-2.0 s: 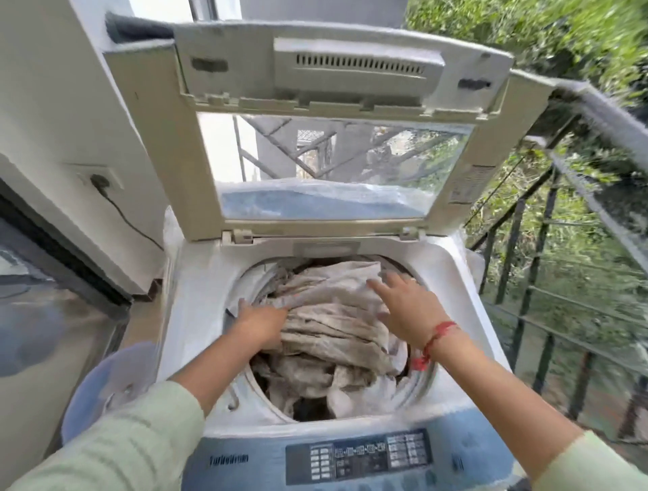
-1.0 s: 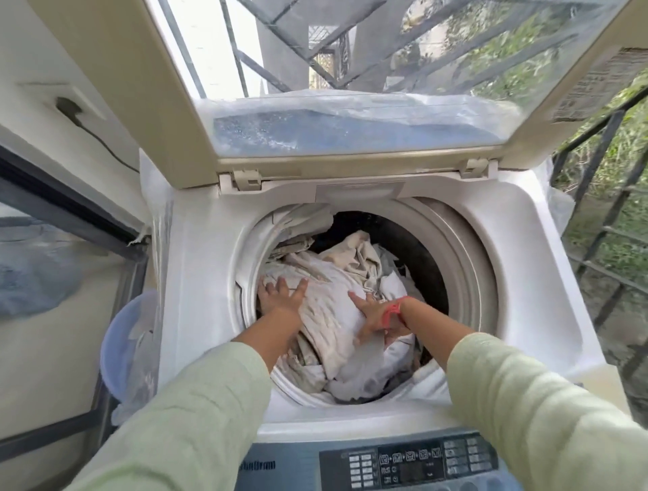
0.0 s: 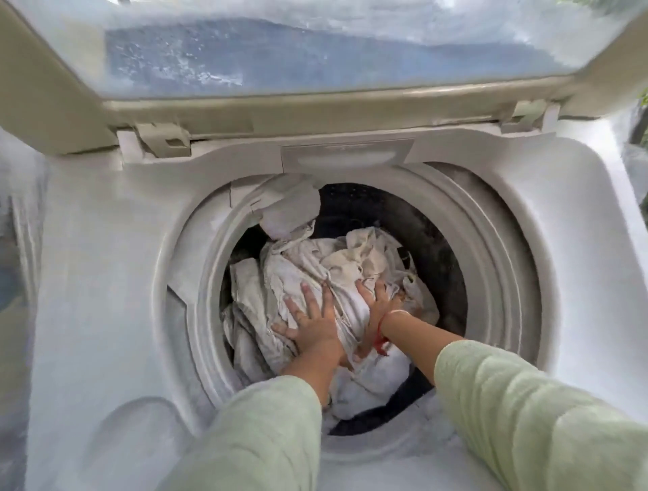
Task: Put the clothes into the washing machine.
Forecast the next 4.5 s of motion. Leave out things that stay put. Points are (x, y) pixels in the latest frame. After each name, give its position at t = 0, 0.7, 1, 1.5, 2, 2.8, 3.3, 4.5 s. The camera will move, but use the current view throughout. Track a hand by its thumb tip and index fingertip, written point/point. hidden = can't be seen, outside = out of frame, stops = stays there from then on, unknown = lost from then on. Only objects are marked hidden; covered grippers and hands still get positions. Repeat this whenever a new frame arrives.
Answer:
white crumpled cloth: (329, 314) (326, 313) (319, 316) (318, 304) (322, 317) stops
light grey trousers: (114, 356) (114, 356) (114, 356) (114, 356) (114, 356) (114, 356) (114, 356) (29, 346)
left hand: (351, 363)/(320, 281) (340, 340)/(313, 266) (314, 359)/(291, 275) (310, 349)/(294, 270) (212, 481)/(226, 391) outside (35, 441)/(34, 417) outside
right hand: (357, 348)/(358, 276) (349, 330)/(351, 259) (337, 343)/(323, 270) (338, 327)/(327, 262) (270, 483)/(278, 378) outside (94, 411)/(110, 398) (61, 305)/(66, 312)

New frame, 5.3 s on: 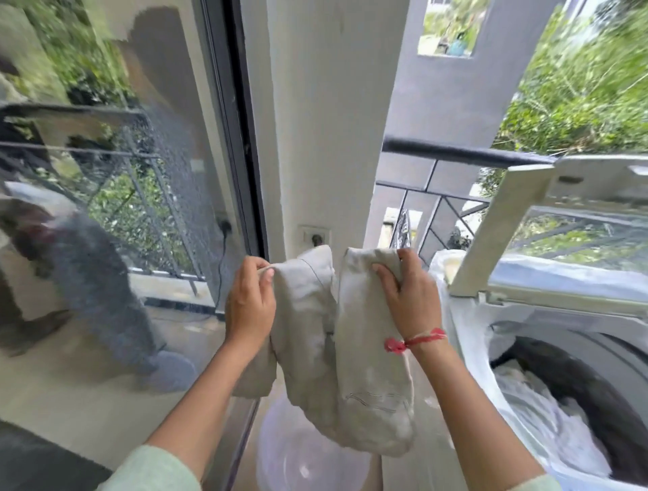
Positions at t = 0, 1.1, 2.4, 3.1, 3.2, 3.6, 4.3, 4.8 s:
light grey trousers: (339, 349) (390, 334) (476, 163) (630, 318) (610, 353) (524, 388) (526, 392) (618, 362)
left hand: (266, 269)/(265, 270) (392, 228)/(391, 225) (352, 36)/(341, 40) (544, 265)/(540, 267) (539, 302)/(531, 305) (440, 358)/(452, 343) (442, 381)/(438, 381) (614, 350)/(601, 345)
right hand: (379, 263)/(394, 262) (467, 170)/(469, 196) (635, 187)/(629, 171) outside outside (549, 397)/(535, 329) (637, 366)/(634, 362) outside

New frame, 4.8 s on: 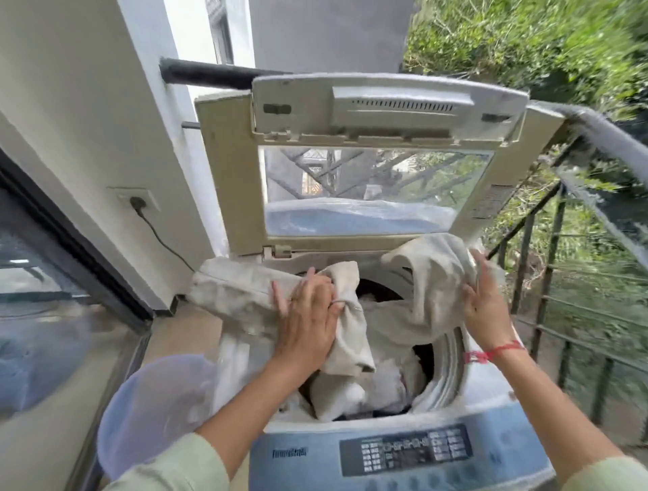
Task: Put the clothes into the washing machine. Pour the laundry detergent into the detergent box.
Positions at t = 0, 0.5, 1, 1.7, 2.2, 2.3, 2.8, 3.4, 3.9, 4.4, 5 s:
light grey trousers: (349, 309) (367, 352) (349, 353) (348, 358) (348, 356) (348, 359) (350, 358) (356, 358) stops
left hand: (335, 300)/(331, 295) (348, 334)/(339, 327) (345, 389)/(326, 327) (346, 391)/(326, 330) (351, 371)/(294, 331) (350, 374)/(294, 337) (352, 374)/(299, 338) (344, 315)/(327, 293) (314, 326)/(302, 308) (315, 326)/(304, 308) (271, 311)/(262, 296)
right hand: (469, 291)/(469, 256) (418, 336)/(408, 312) (392, 374)/(364, 326) (381, 384)/(361, 331) (379, 373)/(360, 324) (380, 368)/(357, 330) (381, 383)/(358, 328) (386, 320)/(383, 314) (356, 276)/(350, 280) (359, 259)/(354, 269) (354, 261)/(355, 275)

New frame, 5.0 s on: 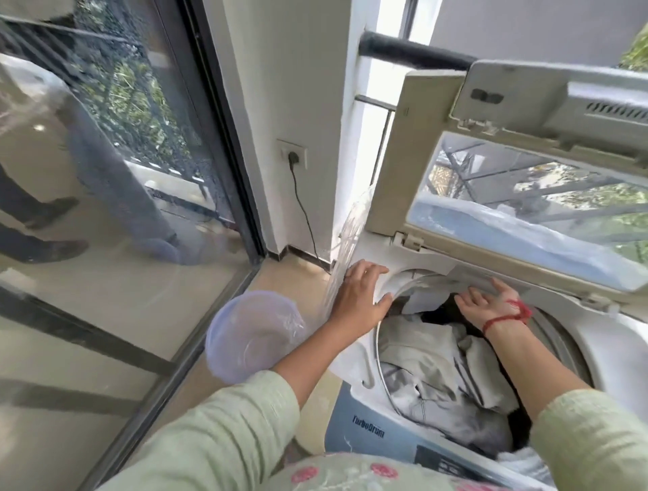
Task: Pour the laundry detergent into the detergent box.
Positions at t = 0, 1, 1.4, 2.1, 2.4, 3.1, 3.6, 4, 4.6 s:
grey detergent drawer: (481, 280) (493, 291) (494, 292) (486, 291) stops
left hand: (389, 294)/(382, 277) (430, 287)/(426, 265) (432, 295)/(426, 269) (298, 346)/(292, 319) outside unknown
right hand: (485, 281)/(477, 295) (483, 290)/(472, 295) (490, 292)/(471, 309) (364, 361)/(366, 343) outside outside outside outside outside

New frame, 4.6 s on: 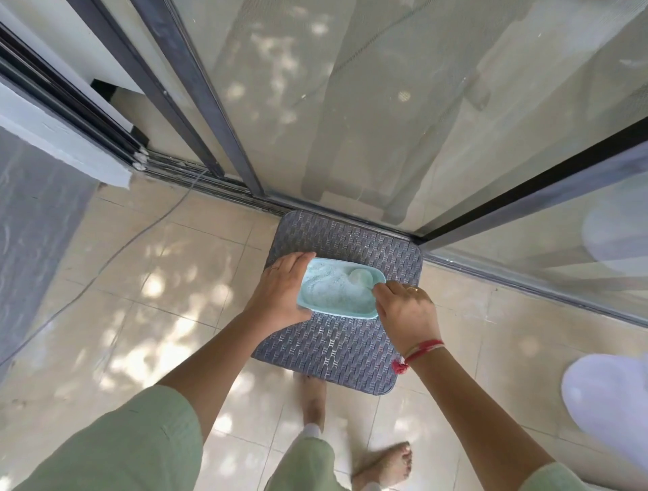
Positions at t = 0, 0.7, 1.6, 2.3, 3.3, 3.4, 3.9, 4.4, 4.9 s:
small pale plastic scoop: (364, 280) (334, 299) (470, 352) hidden hidden hidden hidden hidden hidden
left hand: (311, 311)/(313, 251) (307, 316)/(309, 254) (371, 348)/(351, 271) unknown
right hand: (388, 309)/(382, 304) (347, 302)/(345, 300) (478, 376)/(474, 368) unknown

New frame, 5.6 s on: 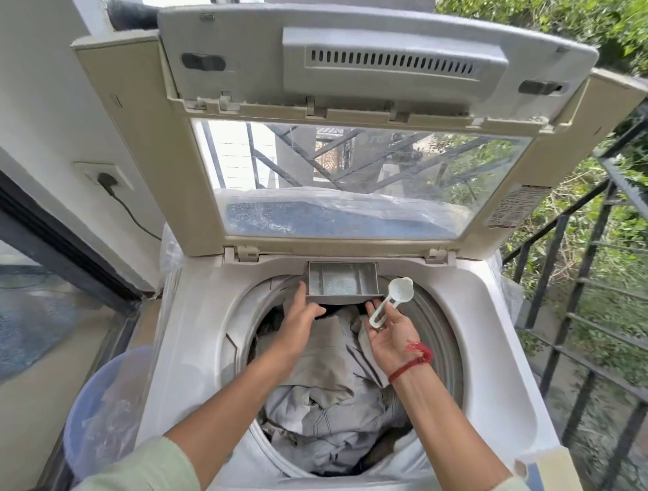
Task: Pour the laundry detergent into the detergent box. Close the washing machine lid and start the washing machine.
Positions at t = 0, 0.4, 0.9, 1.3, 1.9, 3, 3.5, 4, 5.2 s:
small pale plastic scoop: (394, 298) (391, 281) (390, 274) (394, 322) outside hidden hidden hidden hidden
left hand: (325, 306)/(306, 283) (316, 274)/(301, 278) (329, 281)/(316, 268) (284, 322)/(283, 308) outside unknown
right hand: (379, 304)/(377, 297) (377, 291)/(374, 282) (372, 280)/(370, 273) (379, 341)/(384, 341) outside unknown

